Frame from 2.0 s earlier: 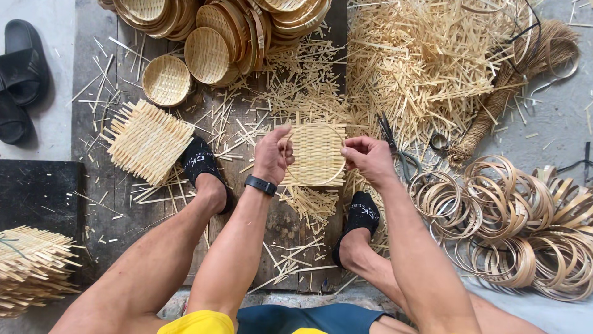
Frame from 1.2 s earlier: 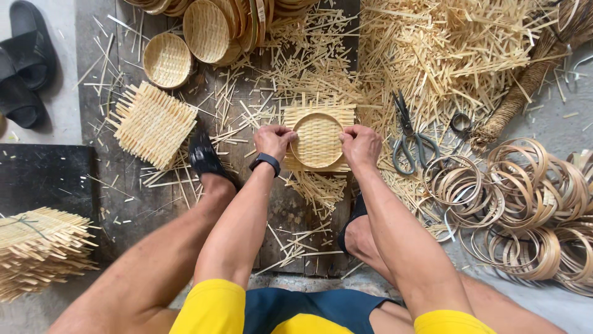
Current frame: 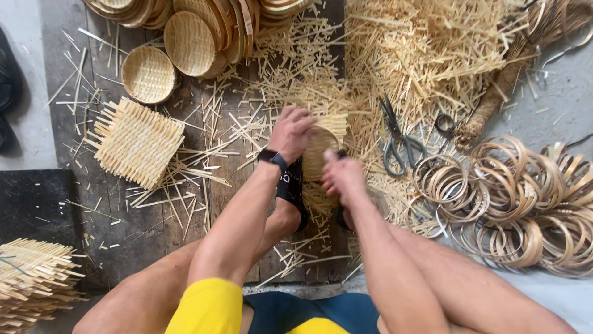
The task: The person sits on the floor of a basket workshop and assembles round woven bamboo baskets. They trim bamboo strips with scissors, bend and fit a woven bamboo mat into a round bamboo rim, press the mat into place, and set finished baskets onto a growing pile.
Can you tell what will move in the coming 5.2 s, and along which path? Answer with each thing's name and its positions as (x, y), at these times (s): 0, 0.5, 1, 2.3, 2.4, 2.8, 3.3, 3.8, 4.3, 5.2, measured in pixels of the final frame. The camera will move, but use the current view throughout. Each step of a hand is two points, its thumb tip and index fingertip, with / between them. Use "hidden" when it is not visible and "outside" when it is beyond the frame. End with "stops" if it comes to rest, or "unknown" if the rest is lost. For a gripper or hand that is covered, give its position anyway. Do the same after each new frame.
large metal scissors: (397, 138) (397, 138) (397, 138) (477, 195) (467, 203) (421, 182) (432, 173) (422, 167) (412, 162) (415, 162)
woven bamboo mat: (318, 148) (315, 133) (324, 130) (346, 177) (349, 178) (345, 171) (348, 175) (345, 171) (346, 174) (341, 172)
thin bamboo rim ring: (315, 152) (310, 126) (329, 110) (375, 183) (377, 184) (372, 178) (375, 181) (370, 176) (373, 179) (366, 175)
left hand: (314, 123)/(314, 113) (317, 90)/(318, 89) (343, 70)/(337, 78) (389, 198)/(408, 173) (387, 207)/(410, 181) (385, 197)/(364, 162) (370, 205)/(378, 163) (371, 196)/(368, 156) (357, 196)/(381, 164) (361, 205)/(371, 160)
right hand: (325, 153)/(323, 168) (303, 142)/(306, 146) (337, 80)/(341, 89) (448, 215)/(457, 212) (449, 214)/(464, 211) (427, 191)/(447, 185) (437, 177)/(451, 170) (433, 180)/(454, 169) (439, 173)/(449, 167) (430, 168)/(441, 164)

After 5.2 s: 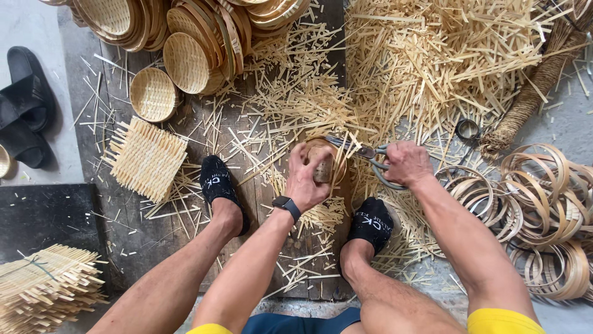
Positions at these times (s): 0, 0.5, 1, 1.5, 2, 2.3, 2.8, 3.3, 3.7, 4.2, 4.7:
large metal scissors: (369, 153) (370, 153) (371, 153) (401, 147) (472, 78) (441, 107) (459, 125) stops
round wooden mold with block handle: (322, 164) (322, 164) (322, 165) (320, 161) (324, 161) (323, 163) (336, 169) (333, 169) (348, 182) (355, 165) (398, 165)
woven bamboo mat: (322, 162) (322, 163) (322, 164) (321, 160) (326, 160) (325, 161) (337, 169) (334, 169) (343, 171) (350, 152) outside
thin bamboo rim ring: (322, 163) (322, 164) (322, 164) (321, 160) (326, 160) (325, 161) (337, 169) (334, 169) (343, 171) (350, 152) outside
left hand: (320, 187)/(325, 151) (322, 184)/(326, 151) (310, 181)/(333, 159) (325, 177)/(317, 144) (319, 152)/(307, 137) (319, 139)/(314, 134) (335, 141)/(332, 138) (317, 178)/(322, 178) (326, 176)/(326, 171) (347, 135)/(343, 150) (256, 6)/(272, 6)
right hand: (385, 158)/(395, 154) (383, 160)/(393, 154) (383, 164)/(395, 153) (402, 165)/(416, 164) (427, 105)/(444, 115) (391, 144)/(417, 131) (352, 153)/(354, 155) (349, 171)/(351, 177) (364, 177)/(346, 189) (356, 178)/(357, 173) (405, 171)/(391, 169)

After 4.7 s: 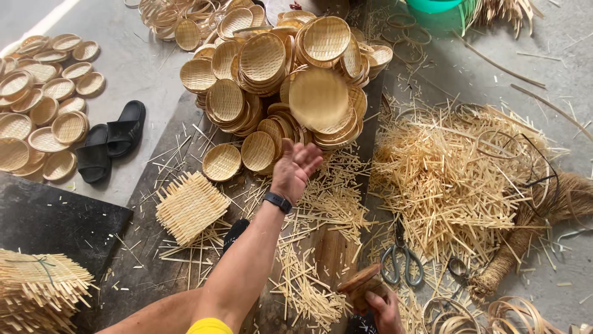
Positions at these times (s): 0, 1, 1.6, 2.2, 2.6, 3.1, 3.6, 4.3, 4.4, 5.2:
round wooden mold with block handle: (364, 287) (353, 262) (372, 280) hidden hidden hidden hidden hidden hidden hidden
woven bamboo mat: (319, 98) (361, 118) stops
thin bamboo rim ring: (319, 98) (361, 118) stops
woven bamboo mat: (191, 207) (215, 198) (363, 240) (352, 268) (341, 268) (340, 252) (360, 251) stops
thin bamboo rim ring: hidden hidden hidden hidden outside outside (498, 302) (413, 327) (407, 321) (372, 271)
left hand: (294, 150)/(303, 152) (224, 218)/(224, 216) (351, 271)/(365, 257) (329, 268)/(322, 265) (322, 267)/(319, 259) (323, 255)/(318, 246) (467, 316)/(472, 299) (381, 224)/(377, 267) (377, 222)/(375, 260) (363, 226)/(356, 234)
right hand: (368, 294)/(358, 289) (379, 279)/(370, 280) (400, 274)/(389, 268) (368, 279)/(373, 272) (445, 306)/(457, 304) (460, 319)/(461, 319) (496, 316)/(491, 314) (396, 270)/(401, 271) (385, 261)/(391, 258) (400, 239)/(401, 265)

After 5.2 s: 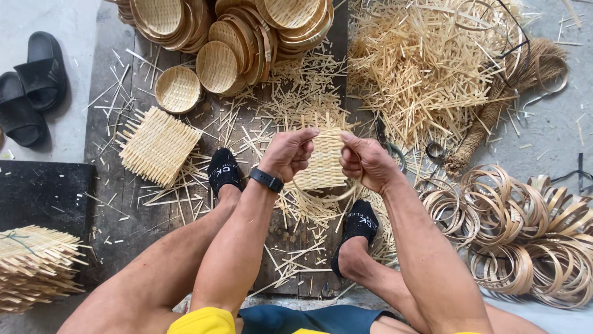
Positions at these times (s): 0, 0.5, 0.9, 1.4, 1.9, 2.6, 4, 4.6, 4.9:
large metal scissors: (390, 148) (390, 148) (390, 148) (390, 148) (390, 148) (390, 148) (390, 148) (390, 148) (404, 155)
woven bamboo mat: (318, 158) (318, 158) (318, 158) (318, 158) (318, 158) (330, 159) (328, 168) (332, 175) (337, 164)
thin bamboo rim ring: (323, 169) (315, 160) (318, 158) (318, 160) (319, 162) (324, 164) (326, 170) (333, 174) (338, 164)
left hand: (312, 129)/(307, 139) (293, 157)/(289, 150) (295, 151)/(293, 146) (296, 153)/(294, 148) (297, 153)/(294, 148) (335, 136)/(336, 132) (341, 147)/(326, 150) (321, 202)/(324, 200) (348, 176)/(319, 148)
right hand: (350, 134)/(353, 158) (337, 151)/(339, 149) (340, 156)/(343, 152) (338, 158)/(342, 157) (340, 161)/(346, 160) (317, 186)/(316, 201) (341, 167)/(340, 167) (435, 180)/(437, 173) (397, 175)/(416, 161)

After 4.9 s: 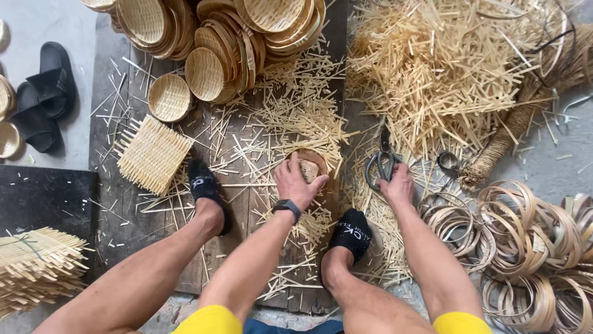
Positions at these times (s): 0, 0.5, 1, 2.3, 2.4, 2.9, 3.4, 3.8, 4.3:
large metal scissors: (384, 158) (377, 193) (358, 190) (349, 171) (347, 171) (354, 171) (353, 172) (353, 174) (348, 168)
left hand: (323, 179)/(296, 152) (319, 193)/(325, 159) (307, 190)/(311, 165) (306, 191)/(313, 166) (304, 188)/(317, 167) (316, 196)/(320, 170) (315, 190)/(304, 159) (304, 191)/(307, 162) (298, 192)/(321, 174)
right hand: (375, 177)/(396, 164) (365, 201)/(366, 212) (354, 203)/(376, 194) (361, 184)/(376, 173) (368, 181)/(377, 176) (368, 179)/(374, 175) (364, 183)/(376, 174) (363, 181)/(377, 176) (364, 183)/(379, 172)

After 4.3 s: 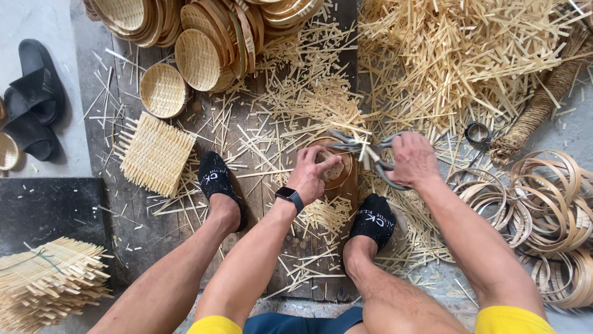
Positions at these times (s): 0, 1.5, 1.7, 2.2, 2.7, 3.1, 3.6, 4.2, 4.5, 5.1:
large metal scissors: (369, 149) (414, 139) stops
round wooden mold with block handle: (328, 163) (331, 176) (333, 182) (331, 167) (336, 170) (348, 168) (352, 168) (352, 159) (335, 152) (322, 154)
woven bamboo mat: (328, 163) (332, 173) (334, 178) (331, 167) (332, 165) (343, 161) (300, 159) outside stops
thin bamboo rim ring: (328, 163) (332, 173) (334, 178) (331, 167) (332, 165) (343, 161) (300, 159) outside stops
left hand: (315, 179)/(339, 158) (321, 156)/(322, 149) (327, 159)/(326, 150) (317, 177)/(319, 179) (319, 175)/(320, 163) (343, 146)/(336, 144) (291, 125)/(295, 136) (314, 97)/(317, 132) (317, 137)/(314, 130) (181, 157)/(178, 155)
right hand: (386, 163)/(402, 150) (359, 171)/(362, 159) (350, 170)/(352, 165) (348, 177)/(349, 182) (359, 168)/(353, 170) (342, 169)/(339, 174) (356, 176)/(349, 174) (364, 167)/(351, 155) (359, 147)/(348, 148) (338, 159)/(340, 151)

